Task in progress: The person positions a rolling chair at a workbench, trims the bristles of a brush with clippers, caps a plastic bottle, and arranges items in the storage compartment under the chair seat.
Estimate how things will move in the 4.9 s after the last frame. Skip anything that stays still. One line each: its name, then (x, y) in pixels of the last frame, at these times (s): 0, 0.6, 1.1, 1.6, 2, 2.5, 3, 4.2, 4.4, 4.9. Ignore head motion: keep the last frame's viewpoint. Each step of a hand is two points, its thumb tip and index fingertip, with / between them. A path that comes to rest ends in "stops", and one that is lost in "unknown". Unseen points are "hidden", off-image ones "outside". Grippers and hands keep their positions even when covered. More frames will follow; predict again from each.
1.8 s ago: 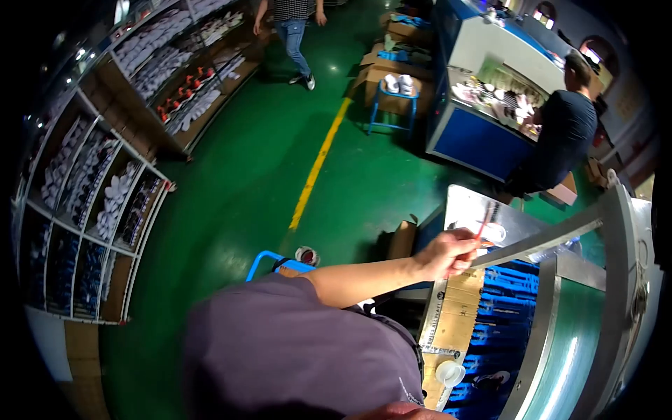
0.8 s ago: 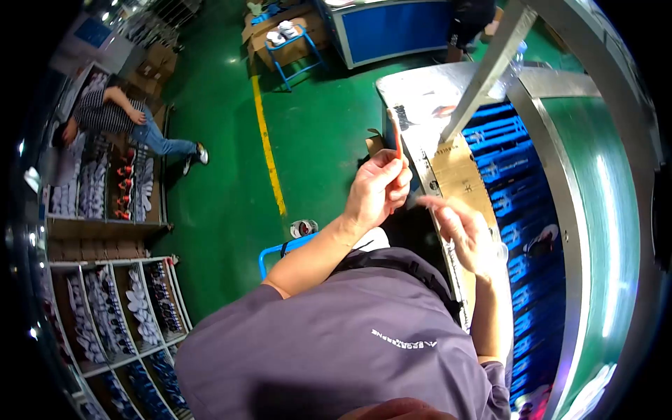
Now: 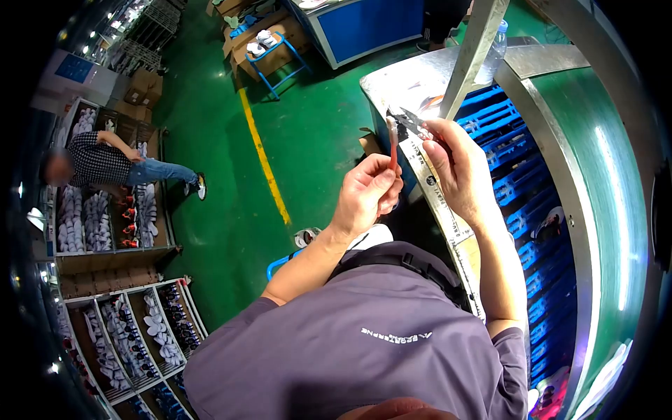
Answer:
red-handled toothbrush: (394, 150) (416, 152) (413, 149) (416, 150) (414, 146) (418, 154) (419, 163) (414, 152) (419, 154) (422, 149)
red-handled clippers: (418, 127) (435, 135) (454, 129) (436, 134) (437, 134) (448, 145) (443, 151) (439, 144) (437, 145) (451, 152)
left hand: (390, 170)/(399, 173) (410, 172)/(417, 174) (407, 168)/(417, 173) (411, 166)/(419, 170) (411, 164)/(418, 166) (417, 174)/(422, 174) (417, 182)/(420, 180) (412, 173)/(420, 173) (416, 173)/(423, 175) (417, 169)/(428, 173)
right hand: (425, 145)/(426, 123) (440, 150)/(443, 130) (456, 137)/(455, 127) (436, 149)/(443, 126) (438, 149)/(444, 135) (450, 162)/(458, 141) (445, 167)/(451, 147) (435, 162)/(445, 141) (435, 159)/(443, 139) (445, 165)/(456, 147)

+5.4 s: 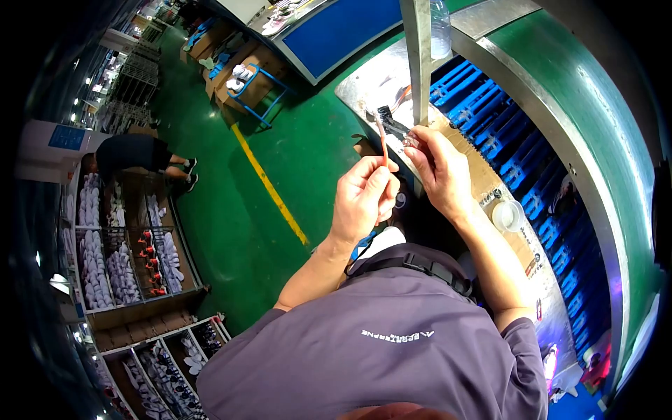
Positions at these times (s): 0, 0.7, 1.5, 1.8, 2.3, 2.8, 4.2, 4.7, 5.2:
red-handled toothbrush: (384, 147) (418, 151) (426, 136) (435, 155) (445, 174) (429, 149) (436, 149) (438, 152) (437, 155)
red-handled clippers: (408, 138) (453, 179) (445, 192) (455, 215) (448, 230) (427, 207) (428, 208) (428, 211) (427, 215)
left hand: (383, 167)/(396, 168) (412, 169)/(419, 173) (417, 144)/(421, 151) (425, 162)/(429, 170) (436, 181)/(438, 186) (418, 153)/(421, 159) (426, 152)/(427, 159) (427, 154)/(429, 161) (427, 158)/(429, 164)
right hand: (407, 152)/(413, 132) (452, 195)/(459, 186) (439, 195)/(447, 193) (449, 217)/(458, 214) (442, 232)/(449, 229) (418, 208)/(427, 208) (420, 208)/(428, 211) (420, 211)/(428, 214) (420, 214)/(429, 217)

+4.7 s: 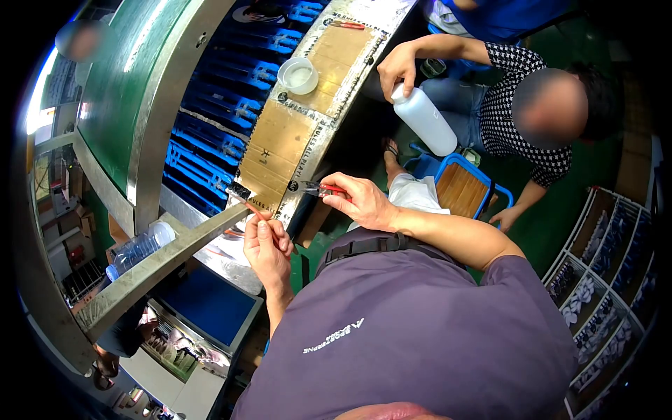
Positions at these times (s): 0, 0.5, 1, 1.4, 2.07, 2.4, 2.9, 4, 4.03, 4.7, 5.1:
red-handled toothbrush: (253, 209) (256, 209) (255, 208) (255, 215) (247, 183) (245, 185) (247, 189) (250, 259) (252, 260) (249, 252) (254, 250)
red-handled clippers: (322, 190) (327, 189) (321, 188) (282, 202) (255, 161) (257, 132) (271, 149) (281, 250) (280, 249) (273, 240) (262, 240)
left hand: (261, 221)/(268, 214) (264, 220)/(271, 213) (267, 222)/(274, 215) (266, 232)/(274, 222) (262, 199)/(269, 189) (260, 199)/(269, 188) (264, 202)/(269, 192) (258, 270)/(266, 263) (259, 270)/(267, 264) (259, 267)/(265, 259) (262, 264)/(270, 255)
right hand: (326, 201)/(326, 187) (330, 199)/(330, 185) (326, 200)/(324, 187) (287, 214)/(282, 192) (264, 168)/(251, 153) (262, 142)/(255, 131) (279, 156)/(272, 143) (288, 259)/(284, 243) (287, 259)/(283, 243) (276, 248)/(268, 234) (267, 248)/(260, 231)

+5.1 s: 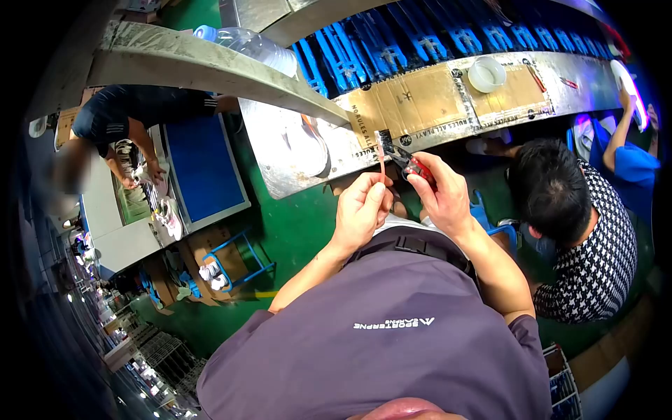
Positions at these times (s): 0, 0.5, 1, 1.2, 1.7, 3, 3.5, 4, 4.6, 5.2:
red-handled toothbrush: (382, 165) (388, 173) (389, 163) (384, 153) (386, 157) (392, 151) (405, 151) (404, 147) (397, 140) (406, 148)
red-handled clippers: (413, 166) (412, 170) (409, 156) (405, 167) (414, 153) (421, 156) (429, 156) (438, 151) hidden hidden
left hand: (381, 185)/(391, 183) (387, 196)/(396, 193) (388, 185)/(397, 181) (383, 175)/(392, 172) (386, 178)/(391, 174) (392, 172)/(398, 173) (402, 170)/(407, 172) (402, 169)/(407, 170) (401, 163)/(408, 162) (413, 169)/(419, 169)
right hand: (410, 177)/(417, 157) (408, 179)/(416, 162) (406, 165)/(414, 155) (404, 172)/(411, 160) (409, 162)/(418, 146) (430, 163)/(436, 152) (431, 168)/(438, 160) (442, 162)/(447, 155) unknown

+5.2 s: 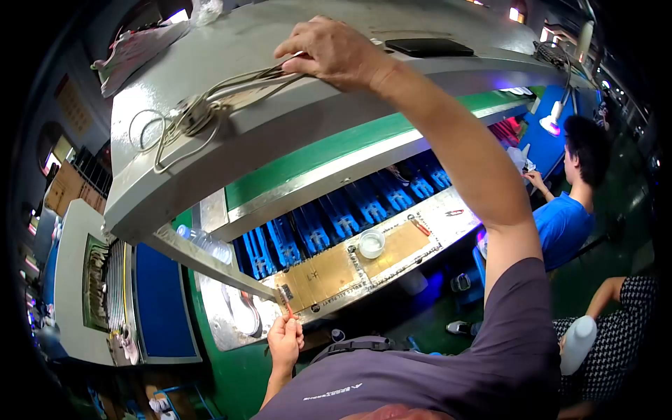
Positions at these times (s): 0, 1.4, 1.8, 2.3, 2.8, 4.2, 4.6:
red-handled toothbrush: (288, 307) (280, 323) (298, 326) (309, 307) (319, 289) (311, 277) (314, 275)
white plastic bottle: (576, 346) (576, 346) (576, 346) (576, 346) (576, 346) (576, 346) (421, 221)
left hand: (293, 318)/(298, 319) (282, 333)/(285, 334) (305, 332)/(309, 335) unknown
right hand: (287, 64)/(285, 49) outside outside unknown

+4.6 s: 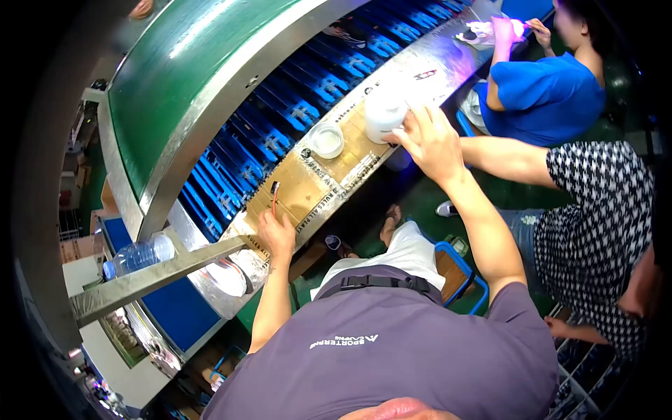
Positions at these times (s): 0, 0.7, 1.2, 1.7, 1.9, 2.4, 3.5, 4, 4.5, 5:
white plastic bottle: (384, 115) (413, 107) (408, 140) (412, 143) (423, 138) (422, 135) (411, 124) (405, 120) stops
white bottle cap: (390, 103) (422, 79) (430, 108) (448, 102) (467, 92) (460, 88) (452, 123) (433, 123) stops
left hand: (285, 215)/(274, 212) (424, 143)/(381, 101) (410, 163)/(392, 113) (420, 161)/(409, 115) (433, 156)/(421, 112) (437, 149)/(421, 112) (428, 137)/(403, 108) (419, 131)/(394, 106) stops
right hand: (401, 132)/(410, 104) (414, 79)/(424, 70) (443, 114)/(411, 75) (459, 116)/(440, 105) (465, 104)/(454, 82) (467, 102)/(454, 93) (449, 132)/(438, 111) (431, 127)/(423, 114) stops

